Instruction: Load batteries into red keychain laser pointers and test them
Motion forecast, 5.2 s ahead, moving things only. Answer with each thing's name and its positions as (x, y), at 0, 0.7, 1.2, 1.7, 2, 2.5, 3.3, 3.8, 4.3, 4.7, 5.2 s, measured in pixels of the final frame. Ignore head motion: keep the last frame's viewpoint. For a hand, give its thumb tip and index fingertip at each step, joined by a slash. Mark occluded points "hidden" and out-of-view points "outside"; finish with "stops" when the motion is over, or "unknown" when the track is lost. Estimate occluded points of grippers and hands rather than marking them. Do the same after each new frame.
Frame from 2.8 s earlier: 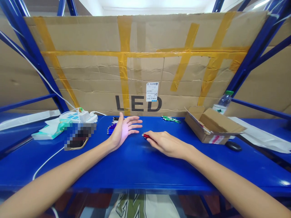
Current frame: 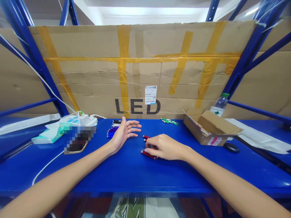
right hand: (145, 150)/(150, 152) (148, 140)/(150, 140) (148, 137)/(146, 140) (146, 142)/(143, 141) (148, 140)/(143, 140) (148, 144)/(143, 142) (149, 143)/(143, 141) (148, 143)/(143, 141) (148, 143)/(143, 142) (148, 143)/(143, 141) (148, 143)/(145, 144)

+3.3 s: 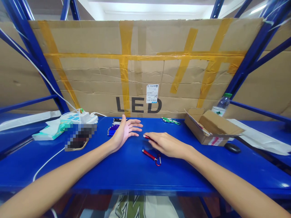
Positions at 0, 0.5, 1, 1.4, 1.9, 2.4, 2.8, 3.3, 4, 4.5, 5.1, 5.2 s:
red keychain laser pointer: (148, 137) (148, 138) (148, 137) (148, 138) (148, 138) (148, 137) (147, 137) (153, 152) stops
red keychain laser pointer: (148, 138) (148, 138) (148, 138) (148, 138) (148, 138) (148, 138) (148, 138) (147, 138) (149, 132) (148, 136) stops
left hand: (125, 113)/(141, 122) (125, 113)/(141, 122) (125, 113)/(141, 122) (125, 113)/(141, 122) (125, 113)/(141, 122) (126, 113)/(141, 122) (126, 113)/(141, 122) (139, 123)/(144, 126) (135, 119)/(142, 124) (127, 114)/(140, 121) stops
right hand: (150, 142)/(144, 140) (150, 141)/(144, 140) (149, 142)/(144, 140) (149, 142)/(144, 140) (149, 142)/(146, 143) (149, 142)/(146, 142) (149, 142)/(148, 145) (149, 139)/(154, 145) (151, 134)/(149, 134) (149, 136)/(151, 142) (148, 138)/(149, 142) (148, 138)/(150, 143)

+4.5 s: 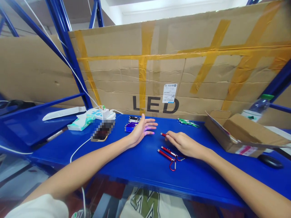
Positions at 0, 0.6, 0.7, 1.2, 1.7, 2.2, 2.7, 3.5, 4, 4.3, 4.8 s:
red keychain laser pointer: (166, 156) (166, 156) (166, 156) (166, 156) (166, 156) (166, 156) (166, 156) (167, 157) (131, 142) (130, 135) (129, 135)
red keychain laser pointer: (169, 152) (169, 152) (169, 152) (169, 152) (169, 152) (169, 152) (169, 152) (169, 155) (133, 141) (131, 133) (131, 134)
red keychain laser pointer: (166, 136) (165, 136) (165, 136) (165, 135) (167, 137) (168, 142) (169, 145) (171, 154) (134, 139) (133, 132) (132, 132)
left hand: (144, 112)/(156, 120) (143, 112)/(156, 120) (143, 112)/(156, 120) (143, 112)/(156, 120) (144, 112)/(157, 121) (146, 112)/(157, 121) (164, 139)/(166, 132) (170, 160)/(175, 157) (133, 142)/(136, 139) (130, 134)/(131, 132) (161, 133)/(160, 131)
right hand: (166, 135)/(167, 142) (165, 137)/(165, 142) (165, 138)/(166, 142) (165, 137)/(166, 142) (166, 138)/(168, 143) (166, 142)/(170, 146) (166, 144)/(170, 148) (173, 134)/(174, 137) (173, 135)/(175, 135) (176, 131)/(178, 131) (185, 125)/(186, 117)

